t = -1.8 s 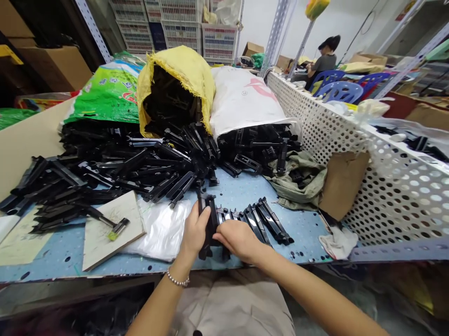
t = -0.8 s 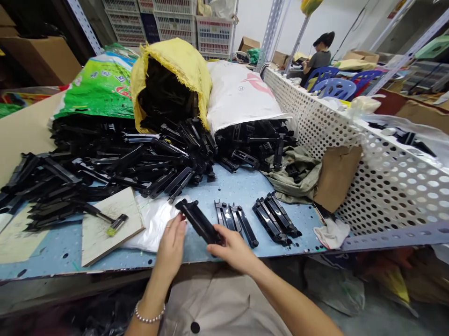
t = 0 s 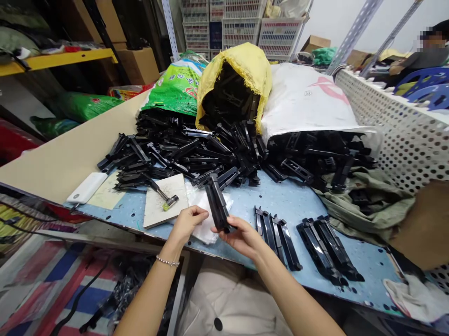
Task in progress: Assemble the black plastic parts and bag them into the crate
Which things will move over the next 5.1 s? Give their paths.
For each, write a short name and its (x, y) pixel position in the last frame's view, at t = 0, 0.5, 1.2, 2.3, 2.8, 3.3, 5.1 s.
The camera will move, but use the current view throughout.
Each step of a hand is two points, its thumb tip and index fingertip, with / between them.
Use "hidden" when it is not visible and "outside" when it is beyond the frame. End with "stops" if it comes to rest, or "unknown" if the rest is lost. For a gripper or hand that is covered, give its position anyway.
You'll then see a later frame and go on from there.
black plastic part pair: (217, 205) (209, 203) (223, 209) (190, 254) hidden hidden hidden
black plastic part pair: (267, 231) (267, 231) (267, 231) (267, 231) (257, 238) (249, 222) hidden
clear plastic bag: (204, 218) (201, 222) (207, 224) (191, 240) hidden hidden hidden
left hand: (210, 216)/(205, 217) (200, 215)/(193, 214) (200, 224)/(206, 226) (191, 285)/(199, 270) unknown
right hand: (226, 220)/(221, 217) (220, 215)/(217, 214) (233, 226)/(225, 221) (233, 272)/(225, 246) (264, 241)/(263, 238) (249, 231)/(246, 230) (287, 251)/(283, 246)

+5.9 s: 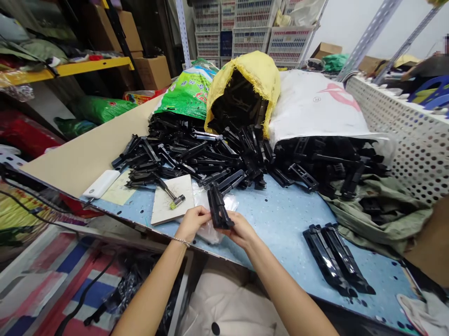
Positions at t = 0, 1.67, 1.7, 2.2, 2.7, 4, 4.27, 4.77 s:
black plastic part pair: (326, 261) (285, 246) (285, 247) (276, 238) (239, 209) hidden hidden hidden
black plastic part pair: (347, 258) (347, 258) (347, 258) (347, 258) (347, 258) (302, 244) (306, 247) (236, 218)
left hand: (214, 214)/(206, 219) (193, 274)/(189, 282) (193, 274)/(189, 282) (221, 221)/(216, 224) (206, 217)/(203, 219) (181, 279)/(176, 287) (227, 233)/(224, 231) (227, 224)/(218, 227)
right hand: (221, 213)/(219, 216) (293, 260)/(279, 254) (292, 259)/(280, 253) (277, 242)/(269, 244) (239, 214)/(237, 222) (311, 263)/(297, 257) (312, 254)/(316, 244) (240, 228)/(237, 232)

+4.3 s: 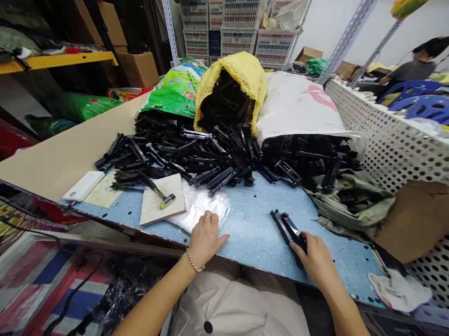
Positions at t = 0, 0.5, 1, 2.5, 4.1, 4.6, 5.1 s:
black plastic part pair: (291, 237) (225, 213) (221, 212) hidden hidden hidden hidden
black plastic part pair: hidden hidden hidden (245, 180) (282, 201) (279, 200) (284, 202)
left hand: (217, 228)/(215, 227) (217, 220)/(208, 223) (206, 214)/(200, 216) (187, 277)/(179, 289) (271, 210)/(274, 195) (253, 185)/(280, 196) (256, 187)/(283, 199)
right hand: (297, 243)/(300, 234) (229, 222)/(226, 227) (223, 220)/(221, 223) (242, 186)/(242, 172) (266, 227)/(266, 242) (271, 222)/(272, 237) (272, 224)/(275, 239)

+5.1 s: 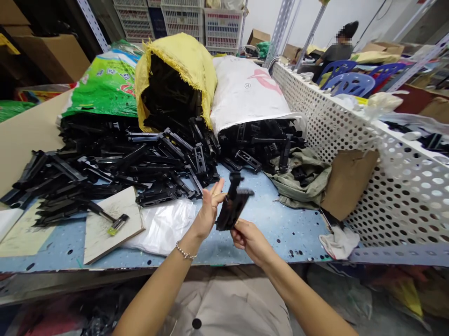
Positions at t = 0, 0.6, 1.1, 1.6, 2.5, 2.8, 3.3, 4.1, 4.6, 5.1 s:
black plastic part pair: (233, 203) (243, 227) (264, 241) stops
black plastic part pair: hidden hidden (231, 200) (216, 220) (250, 230) stops
black plastic part pair: hidden hidden hidden hidden (219, 204) (221, 227) (212, 228) (221, 247) stops
black plastic part pair: hidden hidden hidden hidden hidden hidden hidden (216, 225) (202, 223) (215, 237)
left hand: (207, 191)/(239, 194) (248, 227)/(246, 205) (225, 192)/(231, 187) (217, 198)/(218, 197) (221, 193)/(224, 191) (224, 201)/(228, 207) (215, 209)/(209, 202) (226, 215)/(225, 199) (209, 214)/(208, 202) (201, 206)/(201, 197)
right hand: (232, 222)/(237, 236) (243, 186)/(241, 191) (240, 200)/(232, 206) (227, 208)/(224, 209) (242, 199)/(238, 207) (228, 188)/(228, 196) (220, 196)/(220, 198) (228, 193)/(229, 199) (216, 219)/(219, 224) (210, 172)/(206, 176)

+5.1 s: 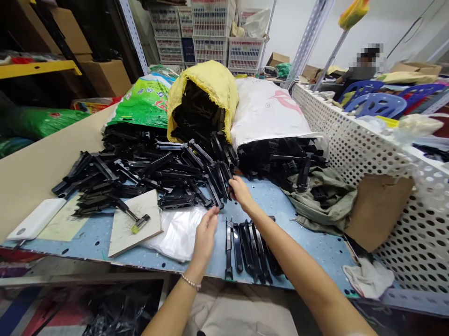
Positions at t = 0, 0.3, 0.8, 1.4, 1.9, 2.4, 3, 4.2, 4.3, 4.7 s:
black plastic part pair: (226, 181) (228, 232) (218, 231) (221, 245) (213, 238) (229, 227) (210, 225) (205, 250) (200, 257) (168, 269)
clear plastic bag: hidden hidden hidden hidden hidden (184, 226) (186, 232) (182, 235) (184, 231) (169, 256)
left hand: (218, 215)/(218, 206) (232, 214)/(234, 205) (215, 209)/(220, 212) (222, 235)/(218, 221) (209, 226)/(207, 223) (196, 236)/(194, 236) (188, 230)/(185, 236) (175, 239)/(183, 219) (175, 245)/(183, 218) (170, 307)/(182, 279)
right hand: (229, 183)/(225, 186) (244, 214)/(242, 219) (224, 258)/(227, 255) (242, 186)/(242, 185) (234, 234)/(232, 215) (230, 250)/(229, 232) (213, 244)/(208, 239) (218, 255)/(204, 266) (217, 257)/(203, 274) (181, 308)/(176, 277)

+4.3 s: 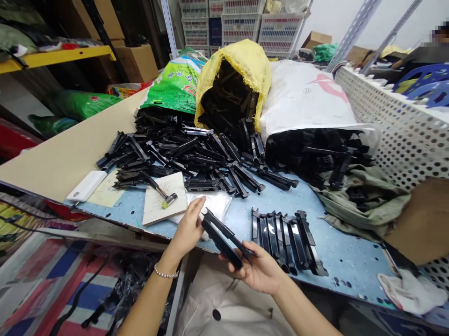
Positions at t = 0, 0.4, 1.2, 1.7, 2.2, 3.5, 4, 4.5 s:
black plastic part pair: (276, 239) (276, 239) (276, 239) (276, 239) (276, 239) (276, 239) (276, 239) (269, 231)
black plastic part pair: (260, 231) (260, 231) (256, 237) (248, 226) (216, 204) (232, 227) (184, 265) hidden
black plastic part pair: (226, 238) (198, 244) hidden hidden hidden hidden hidden hidden
clear plastic bag: (210, 213) (199, 232) hidden hidden hidden hidden hidden hidden
clear plastic bag: hidden hidden (207, 211) (209, 215) (204, 219) (212, 215) (183, 251) hidden
left hand: (201, 224)/(210, 201) (200, 276)/(210, 254) (211, 222)/(212, 224) (207, 213)/(203, 212) (202, 211)/(197, 210) (199, 232)/(206, 212) (190, 294)/(202, 277) unknown
right hand: (244, 240)/(230, 254) (212, 279)/(205, 252) (265, 243)/(259, 230) (256, 235)/(252, 223) (218, 215)/(216, 213) (238, 240)/(224, 234) (238, 262)/(226, 251) (267, 221)/(256, 220)

